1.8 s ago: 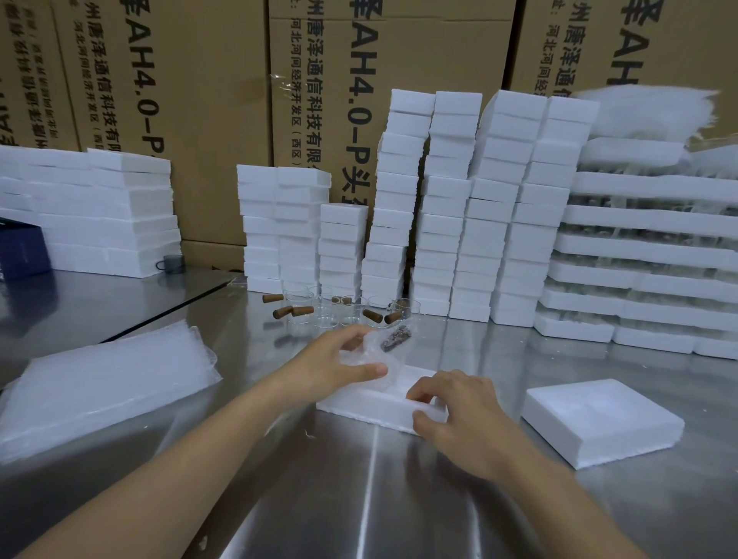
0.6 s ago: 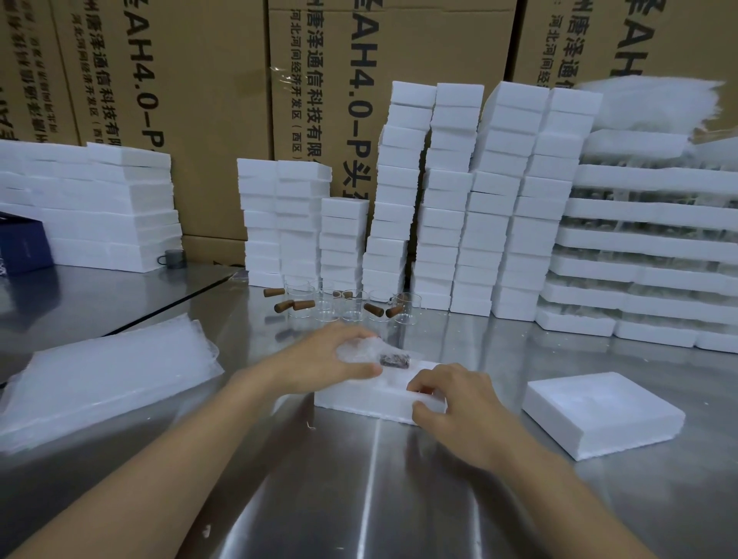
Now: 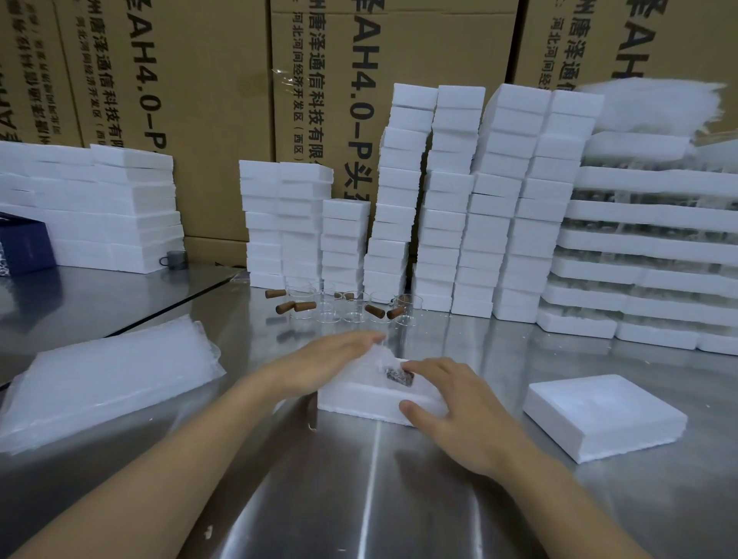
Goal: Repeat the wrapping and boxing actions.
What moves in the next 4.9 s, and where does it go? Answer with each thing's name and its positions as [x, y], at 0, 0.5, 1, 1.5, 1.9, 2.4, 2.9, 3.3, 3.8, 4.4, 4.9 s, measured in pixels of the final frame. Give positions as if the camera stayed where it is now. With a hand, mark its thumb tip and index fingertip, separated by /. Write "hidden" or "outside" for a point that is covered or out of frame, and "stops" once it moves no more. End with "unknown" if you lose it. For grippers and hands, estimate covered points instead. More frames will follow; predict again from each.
white foam box half: [381, 393] [385, 396] [390, 396] [400, 400] [400, 400] [400, 400] [400, 400] [396, 407] [392, 409] [391, 404] [387, 400]
white foam box half: [605, 415] [605, 415] [605, 415] [616, 409] [473, 306] [422, 338] [404, 354] [400, 355] [395, 362] [395, 362] [390, 356]
left hand: [371, 336]/[385, 331] [353, 351]/[366, 355] [344, 380]/[366, 355] [348, 374]/[365, 351] [365, 342]/[363, 285] [399, 355]/[377, 278] [382, 366]/[372, 302] [375, 368]/[367, 316] [367, 384]/[366, 324] [374, 348]/[367, 309] [364, 327]/[347, 341]
right hand: [407, 401]/[402, 361] [402, 402]/[397, 365] [406, 396]/[402, 365] [522, 398]/[522, 373] [505, 308]/[519, 275] [484, 331]/[467, 318] [462, 352]/[453, 359] [459, 353]/[449, 362] [460, 359]/[451, 367] [462, 350]/[455, 331] [457, 353]/[444, 347]

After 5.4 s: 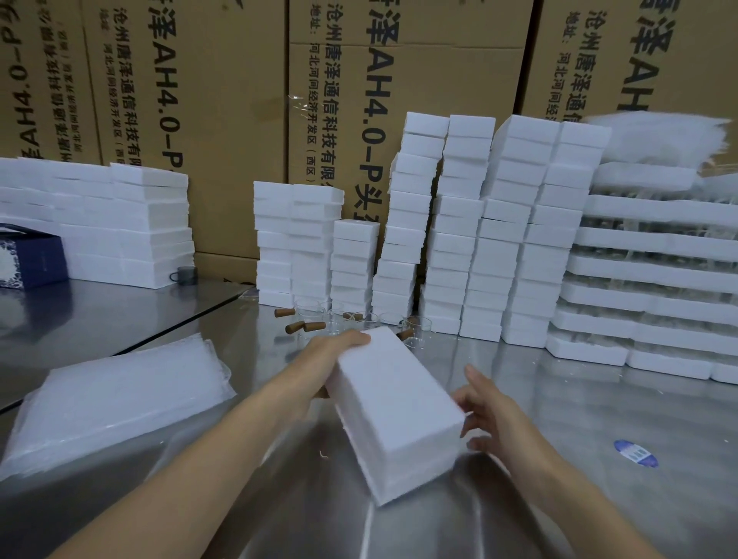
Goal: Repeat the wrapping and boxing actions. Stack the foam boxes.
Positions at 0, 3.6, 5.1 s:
white foam box half: [394, 444] [361, 215] [361, 215]
white foam box half: [398, 398] [362, 195] [362, 195]

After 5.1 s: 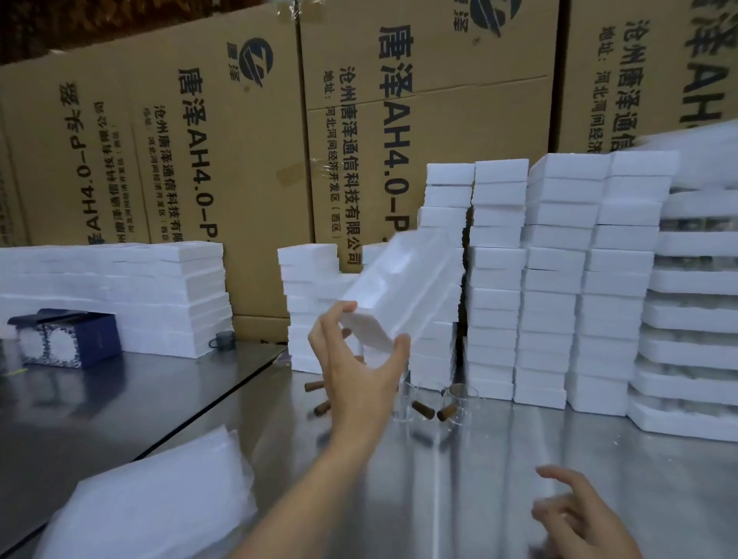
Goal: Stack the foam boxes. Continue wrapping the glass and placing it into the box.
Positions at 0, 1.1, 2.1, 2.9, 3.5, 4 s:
white foam box half: hidden [521, 482] outside stops
clear bubble wrap bag: hidden [120, 557] [110, 558] [240, 529] outside outside

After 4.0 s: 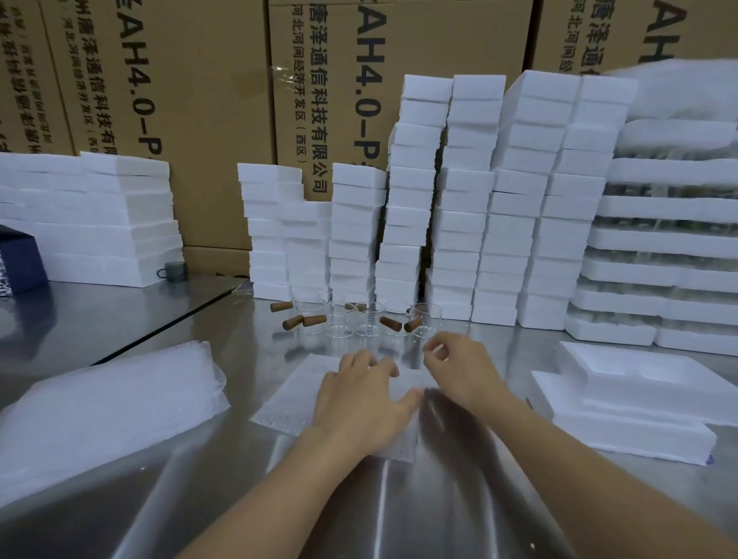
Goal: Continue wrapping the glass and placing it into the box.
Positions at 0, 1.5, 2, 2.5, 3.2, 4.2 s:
clear bubble wrap bag: [340, 403] [333, 412] [360, 395] [421, 327] [506, 372] [515, 413]
glass cup with wooden handle: [424, 320] [457, 364] [426, 380] [449, 362] [444, 347] [424, 358]
left hand: [419, 385]/[396, 370] [391, 372]/[398, 376] [380, 345]/[387, 330] [446, 372]/[474, 351] [461, 350]/[463, 321] [443, 339]/[417, 307]
right hand: [430, 355]/[423, 355] [475, 375]/[470, 387] [456, 369]/[444, 397] [464, 367]/[463, 375] [459, 352]/[448, 352] [440, 379]/[422, 379]

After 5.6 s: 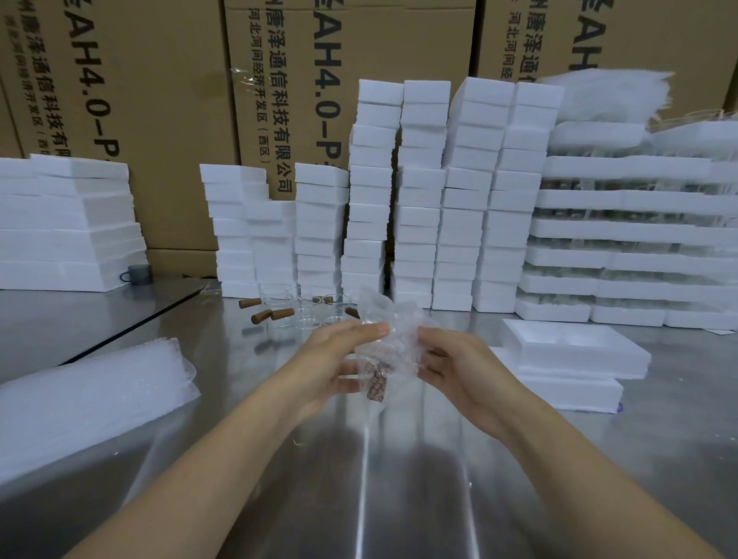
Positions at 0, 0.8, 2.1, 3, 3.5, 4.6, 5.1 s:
white foam box half: [574, 348] [574, 348] [574, 348] [577, 348] [392, 319] [375, 395] [367, 393]
clear bubble wrap bag: [389, 343] [386, 339] [368, 350] [328, 327] [310, 318] [365, 358] [355, 361]
glass cup with wooden handle: [382, 349] [386, 347] [368, 354] [326, 330] [308, 323] [362, 361] [354, 364]
left hand: [395, 330]/[392, 332] [400, 335]/[393, 327] [403, 343]/[394, 334] [326, 302]/[322, 311] [305, 295]/[311, 304] [373, 362]/[373, 337] [319, 321]/[334, 311]
right hand: [413, 333]/[396, 336] [398, 360]/[382, 365] [393, 360]/[397, 357] [502, 342]/[516, 315] [432, 366]/[414, 349] [451, 384]/[421, 393] [421, 361]/[406, 352]

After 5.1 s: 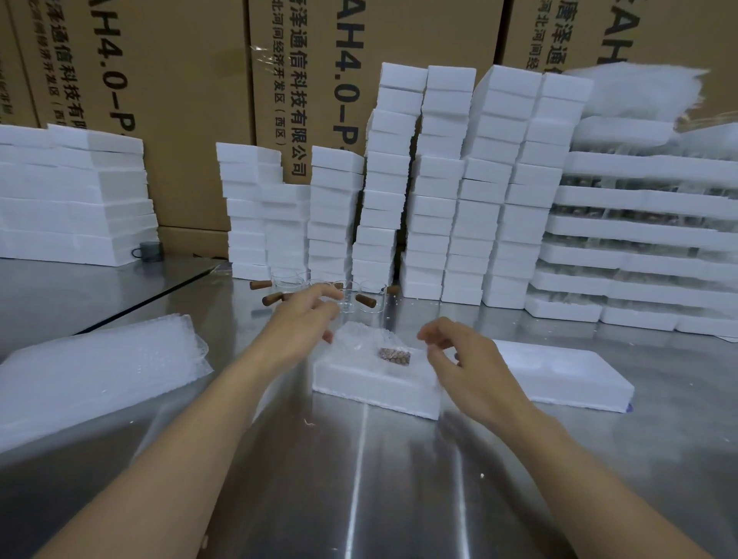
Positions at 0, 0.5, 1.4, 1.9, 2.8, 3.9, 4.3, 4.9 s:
white foam box half: [378, 378] [391, 380] [407, 377] [407, 377] [407, 377] [407, 384] [408, 383] [386, 363]
white foam box half: [562, 376] [562, 376] [559, 372] [452, 271] [412, 320] [409, 344] [412, 342] [399, 323]
clear bubble wrap bag: [367, 347] [376, 351] [383, 348] [385, 345] [391, 359] hidden hidden hidden
glass cup with wooden handle: [366, 349] [375, 353] [382, 350] [384, 347] [393, 359] hidden hidden hidden
left hand: [333, 306]/[349, 296] [357, 333]/[364, 324] [358, 360]/[356, 334] [357, 350]/[356, 355] [368, 343]/[363, 306] [367, 356]/[363, 320] [374, 337]/[372, 328] [356, 306]/[359, 301]
right hand: [434, 350]/[419, 340] [418, 357]/[415, 352] [488, 356]/[498, 354] [491, 282]/[488, 264] [462, 319]/[451, 314] [456, 333]/[455, 344] [460, 331]/[449, 333] [452, 316]/[439, 325]

